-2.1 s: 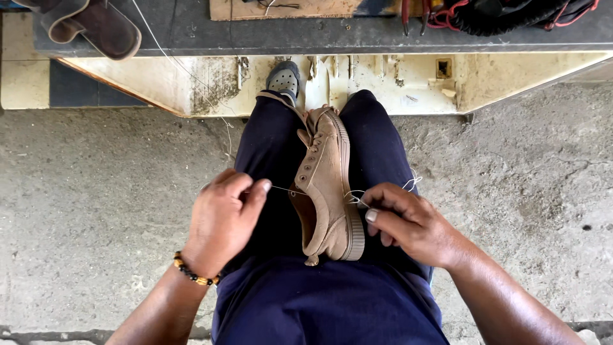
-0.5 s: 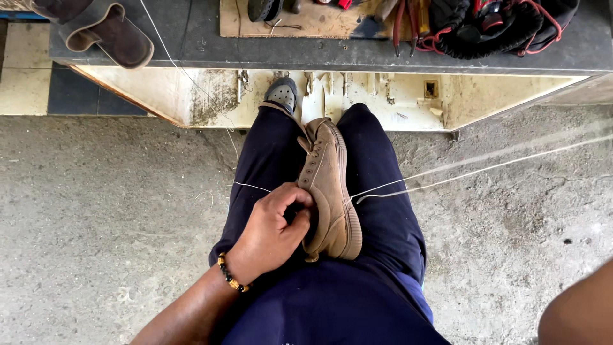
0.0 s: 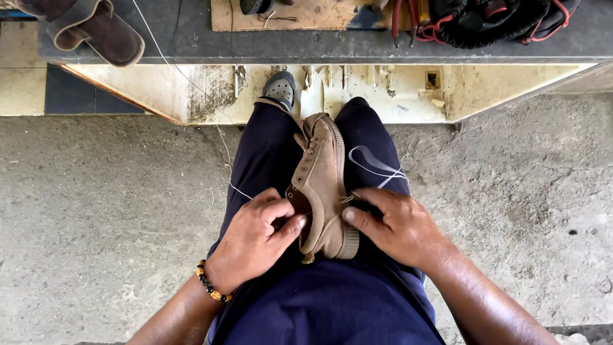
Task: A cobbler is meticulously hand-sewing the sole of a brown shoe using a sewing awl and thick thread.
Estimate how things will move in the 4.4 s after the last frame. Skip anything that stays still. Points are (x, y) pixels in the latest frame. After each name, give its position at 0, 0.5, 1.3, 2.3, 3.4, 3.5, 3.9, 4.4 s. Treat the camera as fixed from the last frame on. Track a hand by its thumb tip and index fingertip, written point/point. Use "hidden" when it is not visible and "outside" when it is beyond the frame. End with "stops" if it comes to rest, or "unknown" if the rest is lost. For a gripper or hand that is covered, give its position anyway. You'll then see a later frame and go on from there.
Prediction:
red-handled sewing awl: (360, 200) (366, 215) (366, 229) (363, 215) (360, 207) (360, 206) (359, 209) (348, 211)
thick white thread: (374, 169) (347, 206) (246, 192) stops
left hand: (299, 217)/(290, 223) (295, 216)/(296, 209) (332, 226)/(314, 224) (331, 216)/(323, 219) (323, 215)/(318, 217) (322, 216)/(316, 217) (326, 219)/(323, 222) (328, 220)/(321, 222)
right hand: (347, 212)/(351, 194) (336, 225)/(362, 223) (340, 242)/(346, 201) (360, 217)/(344, 203) (362, 211)/(346, 208) (362, 210)/(345, 206) (354, 220)/(344, 214) (345, 219)/(343, 211)

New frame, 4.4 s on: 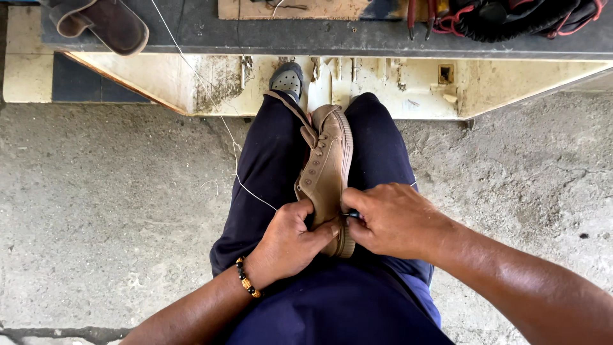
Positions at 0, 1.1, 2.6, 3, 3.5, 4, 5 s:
red-handled sewing awl: (353, 214) (365, 206) (365, 208) (360, 209) (360, 208) (369, 205) (375, 207)
thick white thread: (251, 193) (246, 185) (307, 203) (306, 224) (251, 187) (250, 186) (349, 202)
left hand: (333, 222)/(325, 224) (305, 213)/(307, 209) (291, 192)/(294, 184) (276, 242)/(285, 245) (330, 213)/(330, 215) (330, 218)/(325, 211) (263, 185)/(266, 175)
right hand: (351, 222)/(349, 214) (359, 218)/(357, 202) (357, 214)/(361, 209) (363, 214)/(367, 209) (356, 217)/(365, 210) (361, 223)/(370, 206) (367, 208)/(361, 195)

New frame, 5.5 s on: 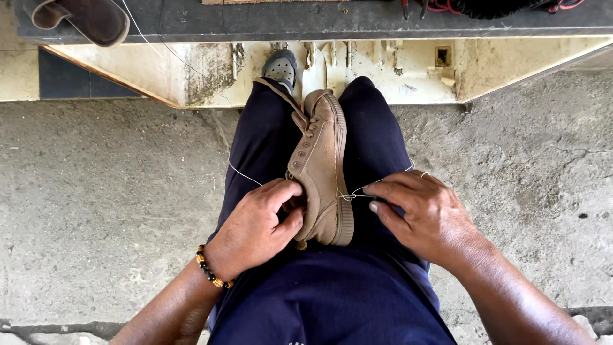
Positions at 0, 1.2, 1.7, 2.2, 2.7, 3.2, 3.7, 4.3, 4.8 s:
brown lace-up shoe: (321, 170) (320, 170) (321, 171) (320, 170) (321, 173) (311, 130) (311, 130) (320, 173) (322, 172)
red-handled sewing awl: (374, 197) (366, 199) (368, 198) (364, 195) (414, 226) (422, 220) (430, 202) hidden hidden
thick white thread: (351, 196) (349, 191) (348, 190) (346, 194) (370, 191) (425, 160) (377, 167) (357, 179) (355, 193)
left hand: (305, 208)/(306, 198) (308, 208)/(303, 200) (309, 209)/(302, 204) (307, 209)/(300, 205) (298, 188)/(295, 189) (391, 186)/(383, 187) (344, 173)/(358, 151) (290, 202)/(278, 204) (297, 205)/(304, 195)
right hand: (372, 201)/(364, 189) (365, 205)/(356, 189) (365, 205)/(357, 191) (363, 199)/(356, 188) (416, 207)/(384, 202) (404, 225)/(393, 214) (402, 203)/(384, 196) (387, 197)/(367, 168) (379, 205)/(370, 212)

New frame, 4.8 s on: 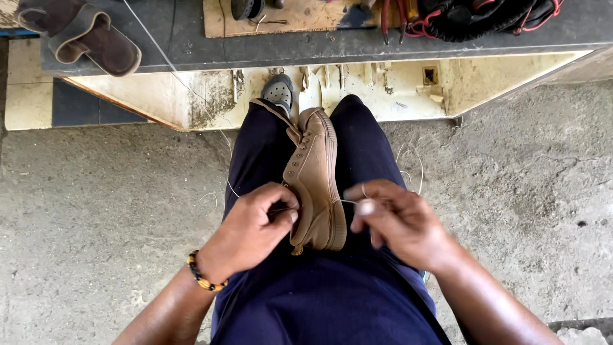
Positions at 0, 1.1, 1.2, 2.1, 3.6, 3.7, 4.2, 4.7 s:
red-handled sewing awl: hidden (405, 195) (401, 212) (359, 217) (360, 208) (360, 207) (360, 208) (352, 211)
thick white thread: (348, 201) (358, 196) (355, 194) (243, 196) stops
left hand: (292, 212)/(299, 203) (316, 225)/(302, 229) (318, 223)/(301, 229) (320, 229)/(313, 231) (305, 220)/(303, 222) (304, 221)/(308, 220) (327, 210)/(329, 207) (324, 207)/(327, 201)
right hand: (366, 207)/(359, 215) (398, 199)/(394, 181) (388, 214)/(375, 194) (356, 219)/(340, 208) (358, 212)/(341, 209) (358, 211)/(341, 210) (354, 216)/(347, 213) (340, 218)/(338, 214)

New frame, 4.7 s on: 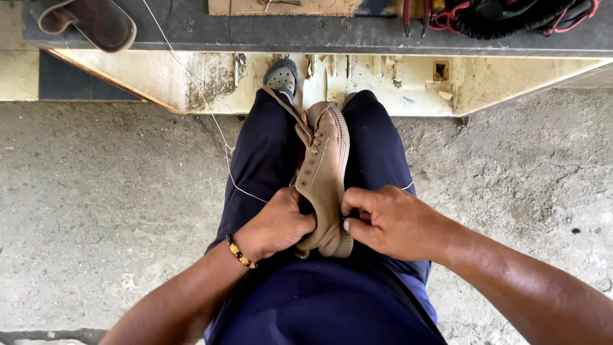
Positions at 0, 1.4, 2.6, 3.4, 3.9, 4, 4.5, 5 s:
red-handled sewing awl: (360, 217) (386, 207) (376, 215) (384, 229) (382, 220) (381, 222) stops
thick white thread: (247, 193) (364, 204) (355, 209) (355, 216) (353, 210) stops
left hand: (330, 209)/(333, 202) (328, 218)/(334, 219) (229, 181)/(226, 166) (322, 220)/(318, 215) (319, 215)/(319, 213) stops
right hand: (348, 224)/(345, 219) (361, 219)/(394, 207) (372, 221)/(365, 208) (378, 234)/(369, 218) (380, 227)/(372, 219) (378, 230)/(370, 218) (369, 237)/(364, 219) (371, 235)/(365, 214)

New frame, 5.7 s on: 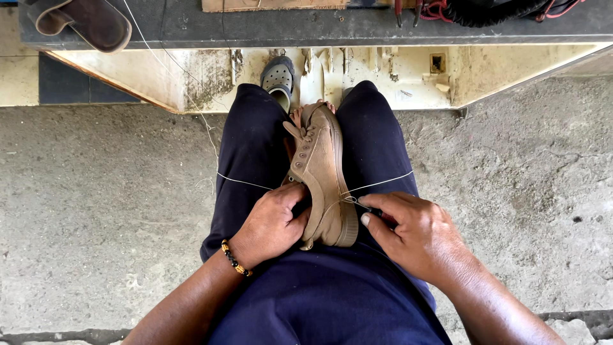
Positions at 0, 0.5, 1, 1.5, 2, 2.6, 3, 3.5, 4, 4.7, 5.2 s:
red-handled sewing awl: (377, 213) (367, 199) (480, 232) (418, 244) (376, 253) (423, 256) (368, 209) (367, 211) (388, 224) (376, 221) hidden
thick white thread: (350, 198) (350, 199) (399, 194) (426, 167) (386, 176) (365, 218) (350, 201) (346, 204) (372, 190) stops
left hand: (316, 205)/(315, 205) (316, 207)/(313, 207) (296, 191)/(300, 184) (401, 187)/(395, 192) (318, 171)/(321, 163) (285, 230)/(268, 243) (302, 210)/(302, 200) (286, 201)/(266, 205) (330, 221)/(306, 226) (329, 220)/(309, 230) (333, 223)/(314, 233)
right hand: (368, 216)/(361, 202) (371, 205)/(360, 195) (503, 215)/(458, 208) (462, 236)/(462, 216) (357, 255)/(341, 243) (414, 226)/(409, 252) (334, 219)/(362, 209) (338, 220)/(360, 210) (377, 232)/(367, 200) (374, 226)/(353, 207) (370, 221)/(363, 221)

